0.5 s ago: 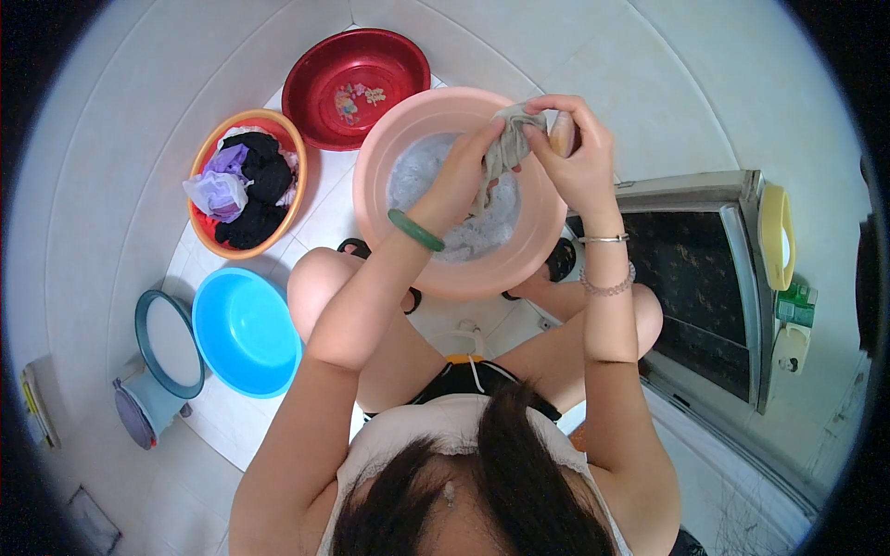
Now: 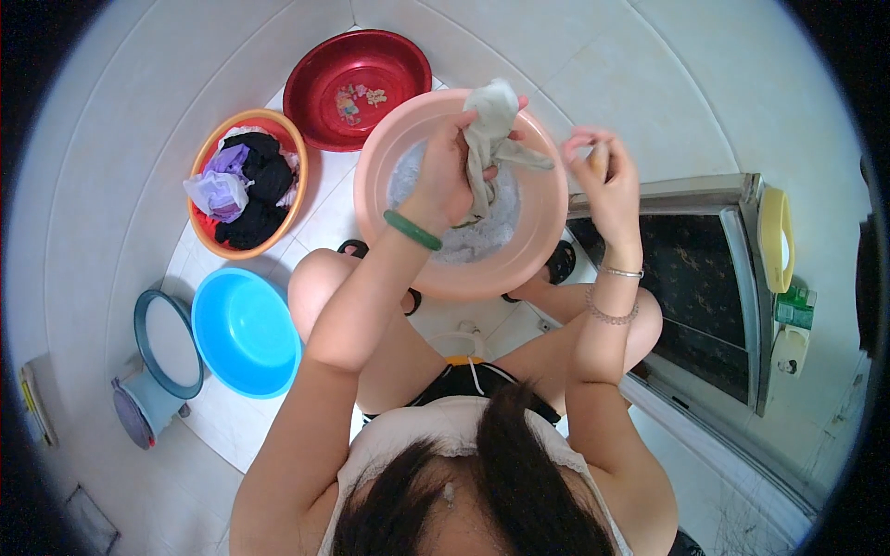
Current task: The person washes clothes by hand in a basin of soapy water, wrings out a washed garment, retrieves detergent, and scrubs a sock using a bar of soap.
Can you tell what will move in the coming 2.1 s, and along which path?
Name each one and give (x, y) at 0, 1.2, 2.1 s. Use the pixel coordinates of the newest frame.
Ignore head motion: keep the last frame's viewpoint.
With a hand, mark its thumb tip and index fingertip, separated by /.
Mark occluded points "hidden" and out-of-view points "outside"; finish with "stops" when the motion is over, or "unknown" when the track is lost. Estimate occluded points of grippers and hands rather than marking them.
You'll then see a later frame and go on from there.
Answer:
pale gray-green sock: (488, 139) (484, 142) (518, 145)
yellow-brown soap bar: (598, 160) (512, 187) (561, 154)
left hand: (468, 104)/(510, 99) (469, 106)/(511, 104) (513, 138)/(526, 131)
right hand: (560, 165)/(561, 144) (524, 147)/(496, 143) (540, 119)/(563, 92)

